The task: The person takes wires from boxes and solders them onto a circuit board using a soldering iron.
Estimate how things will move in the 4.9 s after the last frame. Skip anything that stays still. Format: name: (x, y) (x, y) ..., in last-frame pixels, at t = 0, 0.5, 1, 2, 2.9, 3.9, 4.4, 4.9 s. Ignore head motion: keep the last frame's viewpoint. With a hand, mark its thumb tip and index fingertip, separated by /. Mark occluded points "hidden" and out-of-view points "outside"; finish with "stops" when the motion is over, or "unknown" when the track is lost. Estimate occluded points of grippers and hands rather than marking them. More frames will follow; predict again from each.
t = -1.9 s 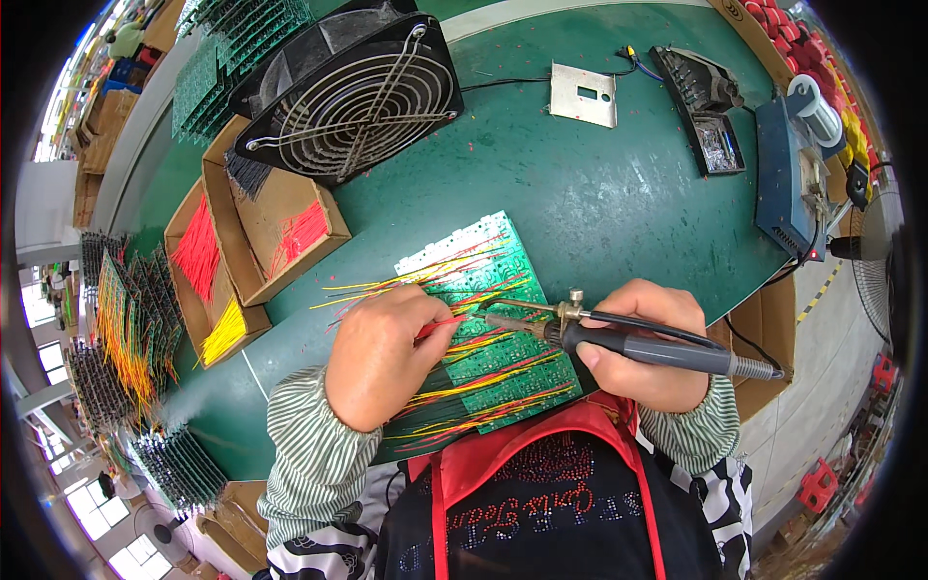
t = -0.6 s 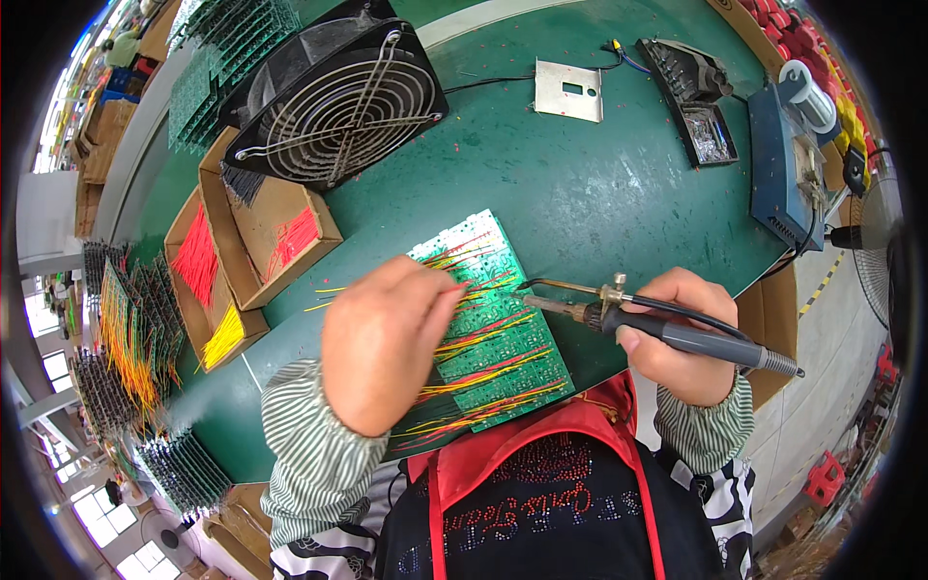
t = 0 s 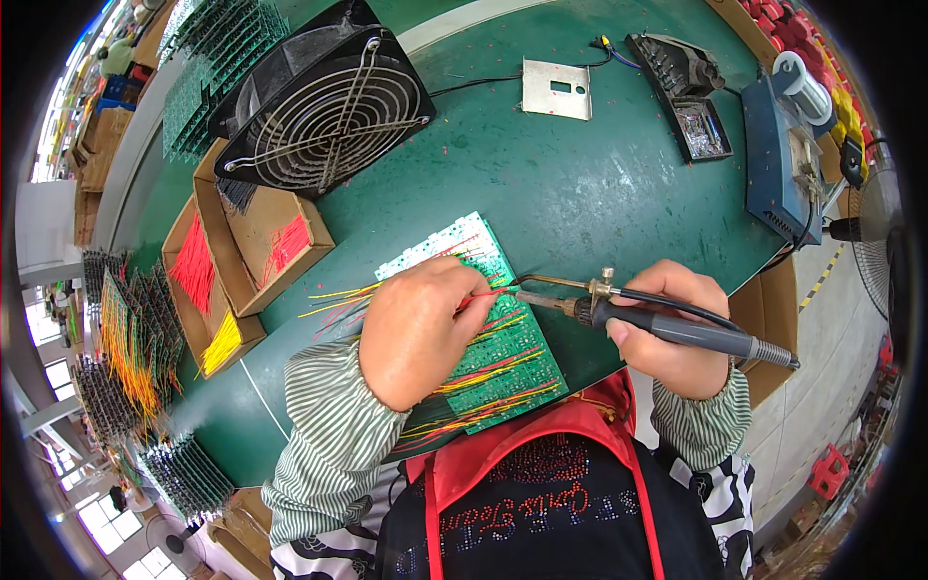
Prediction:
grey soldering iron with solder feed tube: (652, 322) (659, 356) (591, 392) (620, 385) (631, 381) (649, 372) (663, 366) (673, 367)
small bunch of red wires: (476, 297) (443, 325) (433, 366) (457, 357) (410, 331) (463, 326) (506, 327) (506, 328)
left hand: (483, 302)/(476, 295) (431, 336)/(426, 325) (425, 373)/(417, 370) (454, 363)/(444, 359) (402, 345)/(398, 341) (455, 335)/(447, 332) (505, 337)/(491, 336) (501, 336)/(492, 331)
right hand: (616, 328)/(626, 305) (624, 363)/(638, 337) (546, 399)/(556, 379) (577, 388)/(589, 370) (590, 388)/(604, 367) (616, 379)/(628, 356) (633, 372)/(645, 351) (644, 373)/(655, 351)

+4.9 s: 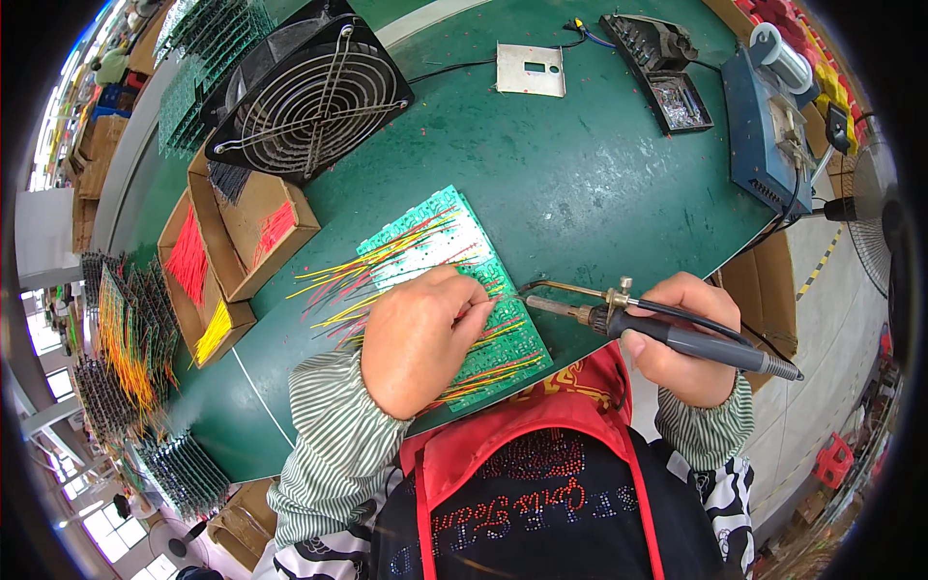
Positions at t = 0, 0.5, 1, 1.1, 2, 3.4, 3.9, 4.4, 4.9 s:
grey soldering iron with solder feed tube: (660, 332) (658, 335) (654, 335) (651, 333) (649, 350) (625, 390) (587, 397) (605, 384) (637, 326)
small bunch of red wires: (487, 302) (469, 304) (490, 299) (491, 299) (438, 292) (436, 372) (437, 374) hidden hidden
left hand: (483, 310)/(474, 305) (462, 312)/(454, 305) (480, 310)/(473, 303) (480, 308)/(472, 301) (422, 304)/(419, 297) (427, 380)/(422, 372) (426, 382)/(421, 378) (423, 382)/(418, 377) (274, 211)/(266, 204)
right hand: (629, 339)/(640, 317) (626, 343)/(637, 321) (619, 342)/(632, 317) (616, 340)/(630, 316) (615, 356)/(629, 336) (588, 394)/(602, 372) (542, 403)/(552, 385) (565, 393)/(579, 371) (609, 336)/(622, 310)

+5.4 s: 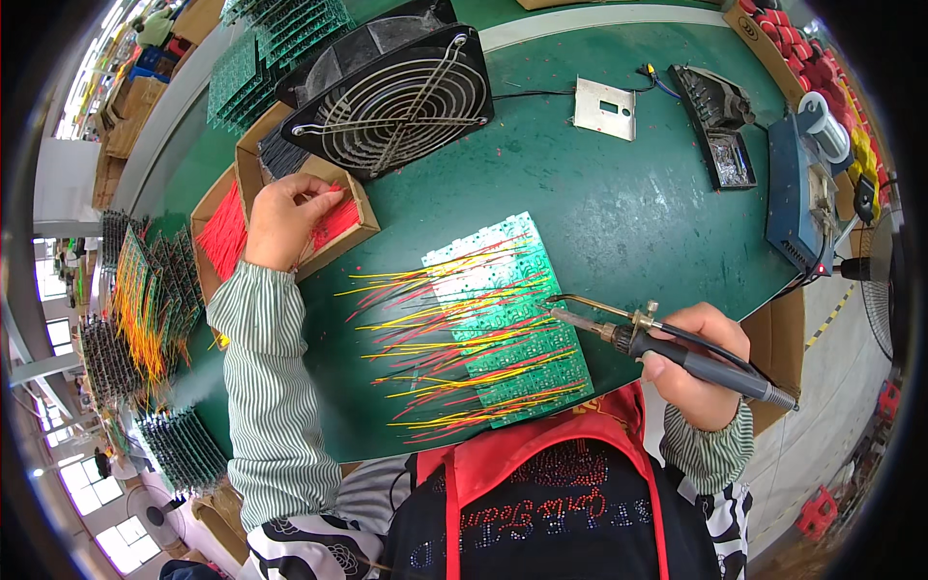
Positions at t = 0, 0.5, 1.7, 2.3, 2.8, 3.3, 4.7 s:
grey soldering iron with solder feed tube: (673, 354) (674, 365) (680, 380) (663, 426) (644, 416) (672, 419) (689, 404)
small bunch of red wires: (334, 203) (328, 205) (301, 186) (498, 378) (503, 378) (512, 375) (544, 359)
left hand: (335, 197)/(326, 199) (337, 192)/(332, 195) (299, 191)/(301, 184) (495, 387)/(491, 375) (495, 386)/(491, 380) (503, 383)/(499, 374) (547, 367)/(540, 358)
right hand: (647, 359)/(660, 336) (648, 371)/(661, 348) (655, 388)/(669, 363) (630, 430)/(644, 410) (611, 420)/(622, 402) (640, 421)/(655, 405) (663, 405)/(675, 386)

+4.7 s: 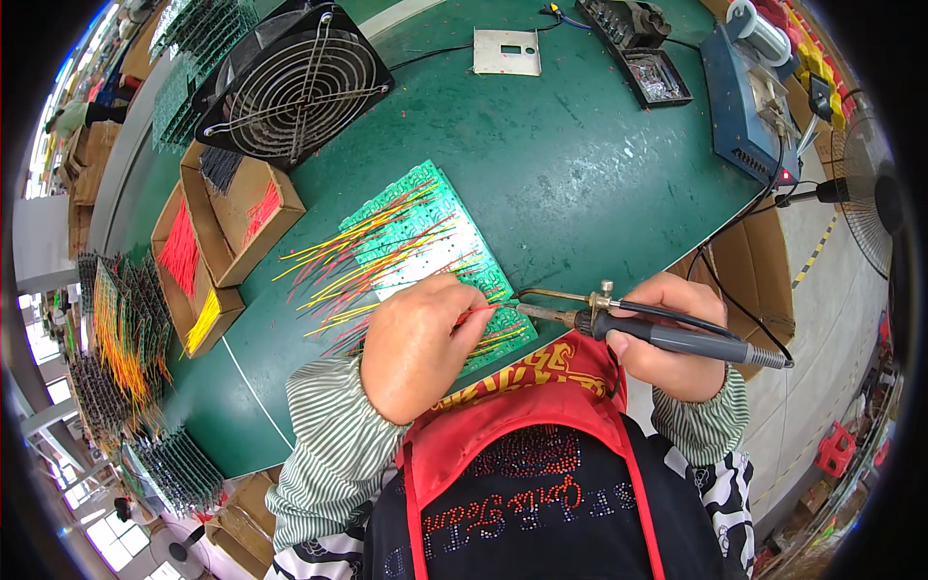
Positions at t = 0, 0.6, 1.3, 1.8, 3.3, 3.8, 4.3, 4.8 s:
grey soldering iron with solder feed tube: (647, 332) (658, 366) (589, 406) (594, 403) (636, 385) (653, 385) (644, 387) (637, 385)
small bunch of red wires: (478, 309) (449, 338) (441, 379) (436, 381) (486, 356) stops
left hand: (483, 316)/(474, 308) (440, 349)/(436, 342) (433, 387)/(427, 383) (432, 390)/(426, 383) (482, 366)/(470, 365) (472, 372)/(469, 365) (480, 360)/(472, 354) (480, 361)/(473, 356)
right hand: (615, 337)/(626, 314) (624, 375)/(637, 353) (552, 409)/(561, 392) (556, 410)/(566, 387) (601, 393)/(611, 370) (619, 395)/(631, 370) (609, 394)/(621, 372) (601, 393)/(612, 370)

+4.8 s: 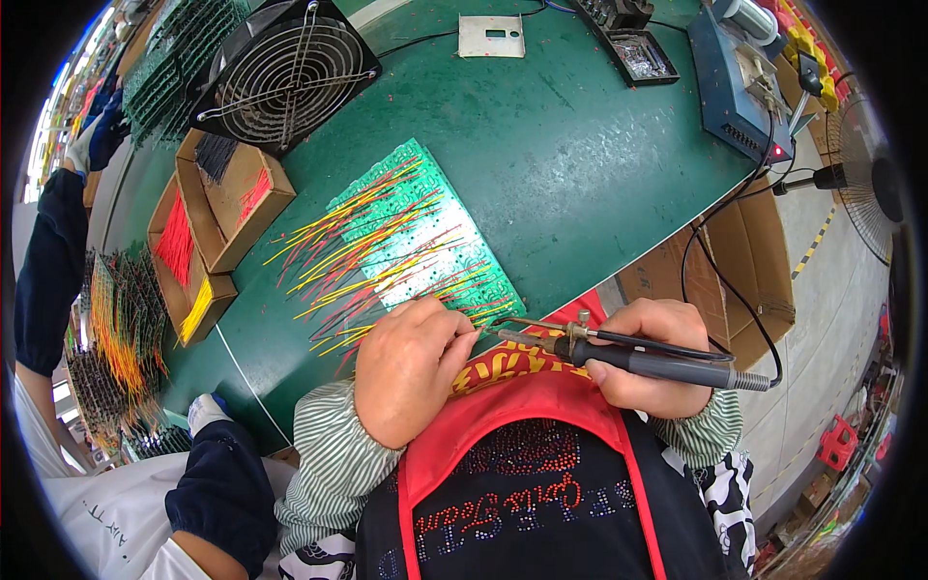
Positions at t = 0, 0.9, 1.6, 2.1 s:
grey soldering iron with solder feed tube: (631, 360) (657, 351) (667, 321) (660, 277)
small bunch of red wires: (476, 331) (501, 321) hidden hidden
left hand: (469, 339)/(461, 334) (494, 328)/(486, 323) (485, 326)/(478, 324) (358, 222)/(341, 198)
right hand: (594, 369)/(604, 344) (623, 358)/(636, 333) (642, 331)/(653, 308) (641, 280)/(645, 264)

